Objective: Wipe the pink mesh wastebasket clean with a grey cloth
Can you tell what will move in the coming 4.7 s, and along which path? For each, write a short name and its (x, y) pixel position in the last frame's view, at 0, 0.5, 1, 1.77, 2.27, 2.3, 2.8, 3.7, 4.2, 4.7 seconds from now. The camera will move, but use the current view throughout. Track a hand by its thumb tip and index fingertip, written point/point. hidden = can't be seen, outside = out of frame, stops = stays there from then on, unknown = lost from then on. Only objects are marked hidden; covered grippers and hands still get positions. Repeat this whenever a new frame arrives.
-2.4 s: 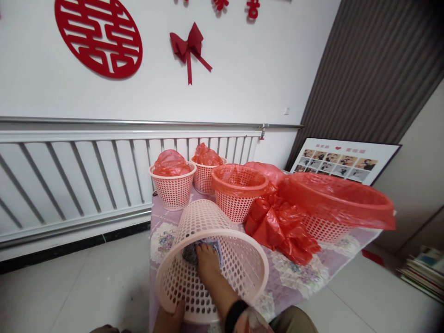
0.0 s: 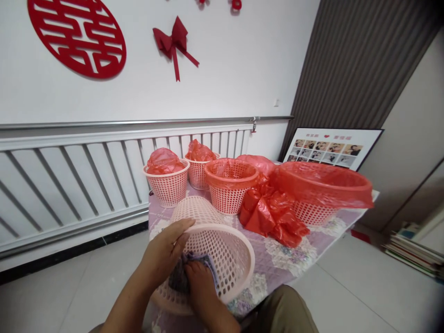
pink mesh wastebasket: (201, 256) (199, 258) (213, 256) (214, 256) (209, 259) (209, 259) (206, 256) (197, 261) (208, 263) (211, 260)
grey cloth: (193, 273) (187, 300) (193, 292) (202, 280) (209, 277) (211, 267) (201, 242) (186, 294) (202, 250) (205, 248)
left hand: (187, 232)/(193, 222) (174, 237)/(179, 227) (180, 247)/(184, 235) (176, 251)/(180, 237) (170, 257)/(171, 242) (169, 257)/(172, 243) (163, 260)/(167, 247) (156, 253)/(153, 232) (165, 262)/(170, 246) (167, 270)/(169, 253)
right hand: (189, 281)/(183, 268) (201, 308)/(192, 285) (197, 231)/(193, 223) (204, 289)/(194, 281) (217, 283)/(204, 260) (217, 274)/(206, 250) (186, 243)/(184, 232) (188, 307)/(179, 302) (204, 254)/(197, 235) (193, 249)/(189, 238)

